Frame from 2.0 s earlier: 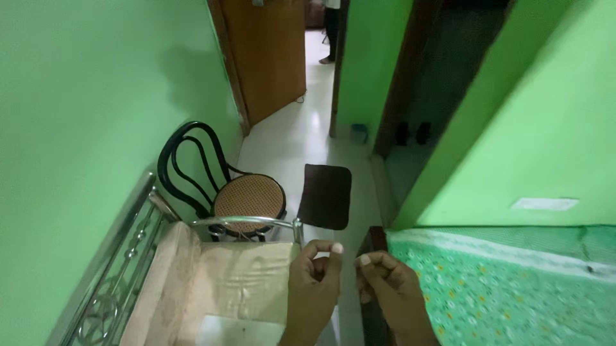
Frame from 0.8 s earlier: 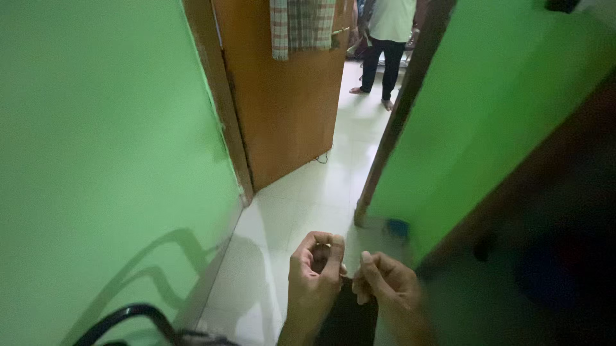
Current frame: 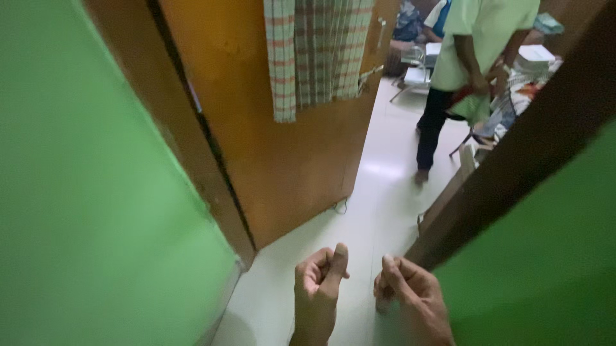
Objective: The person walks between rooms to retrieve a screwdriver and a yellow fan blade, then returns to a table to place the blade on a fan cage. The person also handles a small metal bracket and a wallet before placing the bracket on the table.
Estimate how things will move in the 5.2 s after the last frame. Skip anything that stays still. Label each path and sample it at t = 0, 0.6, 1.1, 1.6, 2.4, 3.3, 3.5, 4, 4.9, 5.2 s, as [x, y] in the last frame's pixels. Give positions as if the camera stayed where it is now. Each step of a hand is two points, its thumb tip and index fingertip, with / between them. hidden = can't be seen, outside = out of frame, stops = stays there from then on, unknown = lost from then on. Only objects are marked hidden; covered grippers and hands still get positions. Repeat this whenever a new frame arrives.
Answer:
left hand: [341, 245]/[339, 279] [354, 97]/[350, 109] [397, 75]/[389, 81] [424, 50]/[424, 56] outside/[408, 2] outside outside outside outside outside
right hand: [390, 264]/[383, 284] [384, 129]/[377, 135] [415, 74]/[410, 81] [436, 41]/[431, 48] [410, 8]/[408, 14] outside outside outside outside outside

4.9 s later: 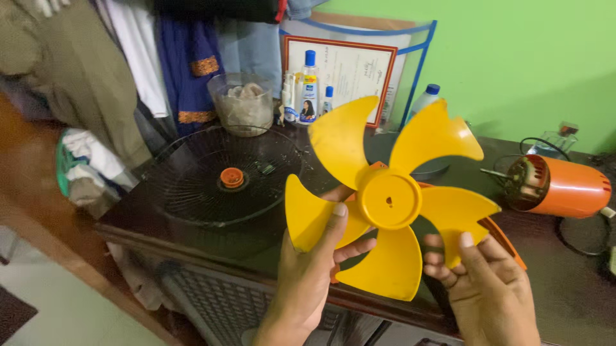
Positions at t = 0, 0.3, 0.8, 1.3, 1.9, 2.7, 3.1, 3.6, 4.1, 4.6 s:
yellow fan blade: [389, 199] [342, 199] [207, 255] outside outside outside outside outside outside outside
left hand: [339, 208]/[352, 188] [292, 226]/[303, 198] outside/[140, 314] outside outside outside outside outside outside outside
right hand: [467, 236]/[450, 219] [402, 265]/[386, 251] [257, 323]/[248, 306] [26, 303]/[24, 283] outside outside outside outside outside outside

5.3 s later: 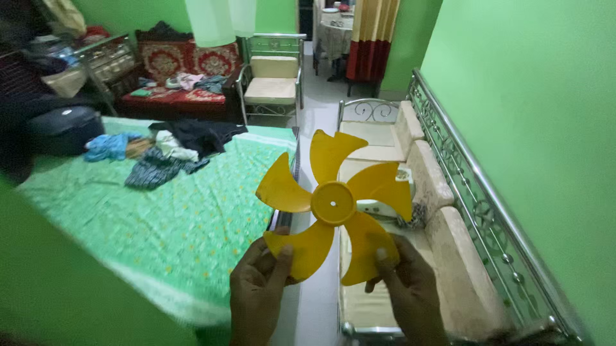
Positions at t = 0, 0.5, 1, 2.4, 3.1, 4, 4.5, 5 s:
yellow fan blade: [333, 203] [321, 121] [333, 70] [329, 23] [325, 10] [333, 9] stops
left hand: [286, 250]/[286, 232] [287, 139]/[286, 132] [317, 88]/[306, 77] [319, 27]/[314, 26] [321, 10]/[317, 10] [329, 12]/[333, 12] [326, 7]/[328, 9] [330, 6]/[328, 5]
right hand: [379, 252]/[369, 242] [330, 163]/[339, 152] [344, 99]/[348, 95] [338, 39]/[339, 41] [335, 19]/[335, 15] [337, 19]/[335, 15] [333, 17]/[332, 12] [338, 21]/[338, 21]

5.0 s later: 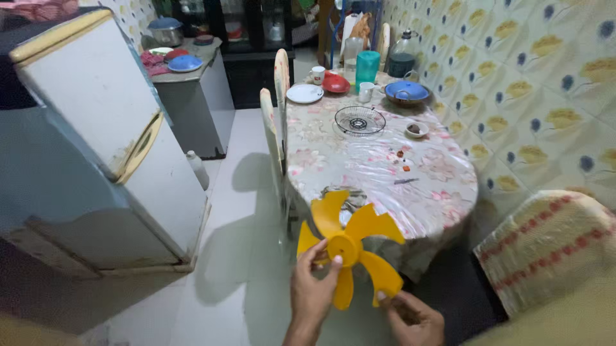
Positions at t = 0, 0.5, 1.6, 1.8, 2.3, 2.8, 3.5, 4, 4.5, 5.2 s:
yellow fan blade: [343, 250] [359, 171] [348, 126] [350, 118] [360, 113] [368, 124] [386, 129] stops
black wire fan cage with open center: [359, 121] [359, 121] [359, 121] [359, 121] [359, 121] [357, 121] [332, 121] [335, 117] [335, 108] [335, 108]
left hand: [340, 257]/[326, 237] [336, 167]/[320, 148] [322, 127]/[325, 127] [326, 121]/[326, 122] [339, 112]/[340, 114] [337, 117]/[334, 120] [311, 116]/[311, 116] [315, 112]/[311, 113] [341, 101]/[340, 104] [365, 104]/[361, 109]
right hand: [384, 302]/[384, 297] [383, 205]/[382, 207] [361, 140]/[359, 144] [356, 130]/[356, 133] [359, 120]/[362, 124] [368, 132]/[371, 136] [380, 137]/[380, 138] [376, 137]/[375, 140] [358, 128]/[357, 132] [371, 136]/[366, 141]

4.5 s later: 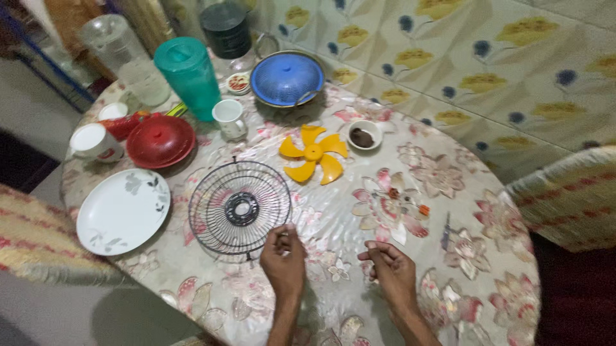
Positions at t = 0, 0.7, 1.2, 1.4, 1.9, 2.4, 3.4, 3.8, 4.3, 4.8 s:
left hand: [292, 226]/[293, 231] [525, 307]/[517, 318] outside outside outside unknown
right hand: [372, 246]/[366, 245] outside outside outside unknown

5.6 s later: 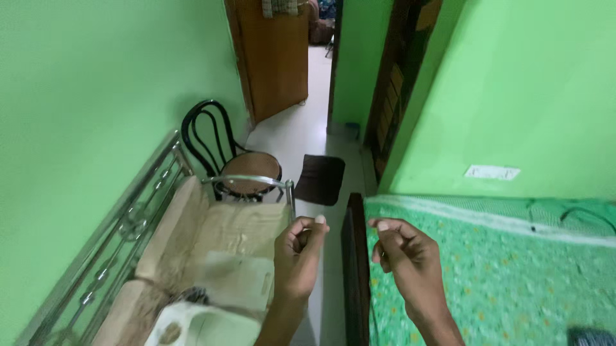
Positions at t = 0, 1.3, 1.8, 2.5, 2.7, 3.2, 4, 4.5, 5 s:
left hand: [321, 220]/[326, 235] [311, 50]/[310, 52] [311, 36]/[310, 41] [290, 7]/[290, 13] [292, 2]/[293, 8] outside outside outside outside
right hand: [380, 229]/[369, 231] [324, 59]/[326, 67] [322, 43]/[322, 46] [305, 18]/[302, 20] [304, 14]/[303, 18] outside/[307, 3] outside outside outside

